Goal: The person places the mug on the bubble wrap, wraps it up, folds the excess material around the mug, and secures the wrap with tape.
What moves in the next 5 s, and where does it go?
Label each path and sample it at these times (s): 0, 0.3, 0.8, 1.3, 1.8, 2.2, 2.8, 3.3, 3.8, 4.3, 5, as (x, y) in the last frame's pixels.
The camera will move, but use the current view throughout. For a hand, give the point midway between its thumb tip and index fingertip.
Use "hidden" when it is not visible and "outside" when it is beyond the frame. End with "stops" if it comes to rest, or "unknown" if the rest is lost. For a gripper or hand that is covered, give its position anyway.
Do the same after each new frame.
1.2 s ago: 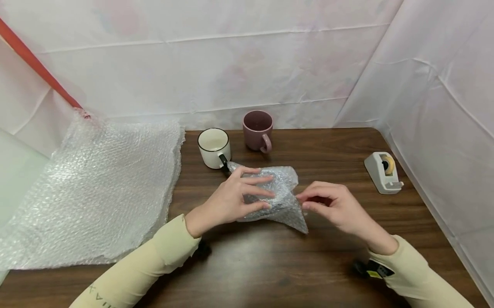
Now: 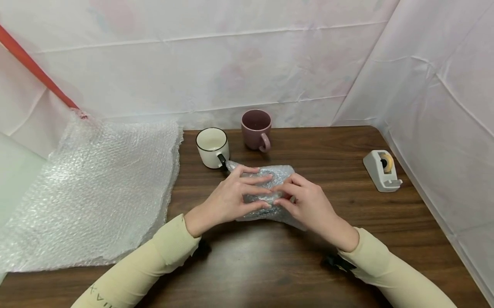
bubble-wrapped blue mug: (266, 192) (267, 192) (267, 193) (267, 193) (266, 193) (266, 193) (265, 193) (267, 189) (271, 186) (273, 185) (284, 173)
left hand: (264, 200) (264, 200) (264, 199) (264, 197) (264, 198) (264, 198) (263, 192) (264, 194) (261, 194) (263, 191) (269, 180)
right hand: (268, 196) (277, 203) (266, 200) (265, 197) (265, 199) (265, 198) (265, 201) (272, 195) (274, 192) (271, 193) (277, 181)

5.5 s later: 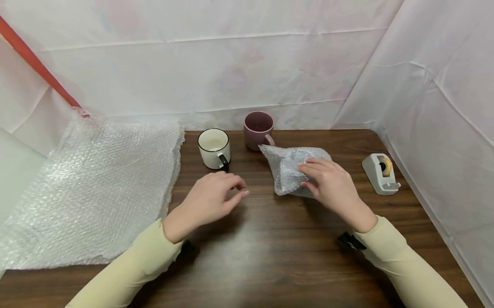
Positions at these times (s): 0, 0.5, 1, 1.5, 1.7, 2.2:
bubble-wrapped blue mug: (296, 170) (306, 167) (306, 157) (312, 147) (314, 144) (315, 142)
left hand: (239, 192) (195, 201) (174, 194) (154, 194) (152, 196) (147, 208)
right hand: (294, 176) (307, 172) (302, 155) (303, 142) (305, 139) (306, 137)

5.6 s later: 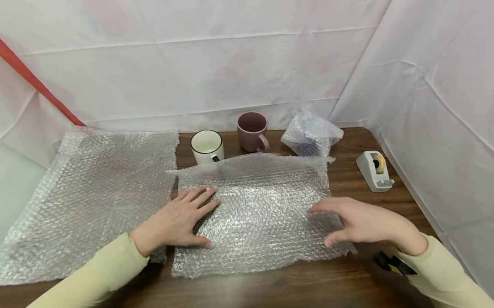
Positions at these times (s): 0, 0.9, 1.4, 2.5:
left hand: (210, 223) (199, 213) (201, 224) (205, 210)
right hand: (310, 230) (286, 217) (286, 215) (285, 213)

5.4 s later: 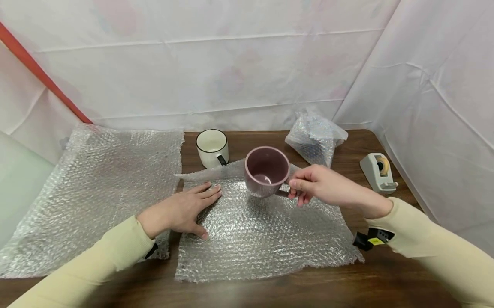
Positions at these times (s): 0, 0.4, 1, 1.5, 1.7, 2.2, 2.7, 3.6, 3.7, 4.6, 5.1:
purple mug: (267, 172) (265, 190) (265, 193) stops
bubble wrap sheet: hidden (260, 223) (259, 222) (259, 222) (259, 222) (261, 221) (265, 223) (268, 224) stops
right hand: (284, 191) (281, 207) (283, 207) (292, 217) (292, 220) (290, 220) (289, 220) (290, 218) (290, 218) (307, 213) (335, 231)

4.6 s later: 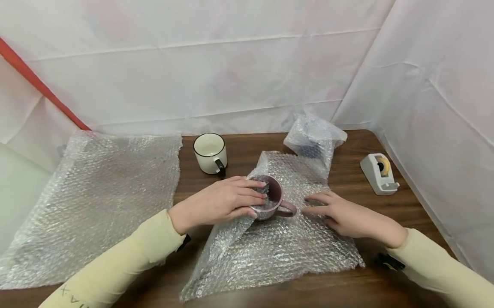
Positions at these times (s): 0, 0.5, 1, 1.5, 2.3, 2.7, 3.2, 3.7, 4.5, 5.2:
bubble wrap sheet: (269, 228) (269, 228) (264, 227) (258, 222) (257, 221) (259, 219) (259, 219) (259, 218) (256, 221) (252, 224)
left hand: (254, 210) (255, 210) (251, 191) (252, 191) (257, 213) stops
right hand: (306, 216) (335, 234) (324, 218) (284, 196) (274, 191) (309, 179) (304, 179) (293, 172) (288, 180) (272, 200)

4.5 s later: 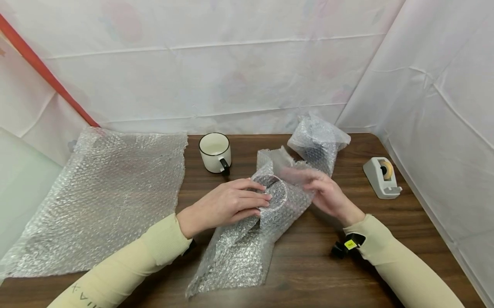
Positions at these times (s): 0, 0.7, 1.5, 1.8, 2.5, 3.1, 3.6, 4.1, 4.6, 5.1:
bubble wrap sheet: (259, 220) (254, 223) (253, 223) (253, 223) (252, 226) (252, 224) (257, 221) (267, 207) (269, 203) (268, 202)
left hand: (259, 211) (256, 211) (255, 209) (254, 206) (248, 212) (203, 257) (217, 239) (239, 199) (251, 187) (254, 185)
right hand: (291, 180) (275, 200) (277, 186) (277, 191) (276, 199) (276, 199) (276, 198) (275, 199) (275, 187) (273, 183)

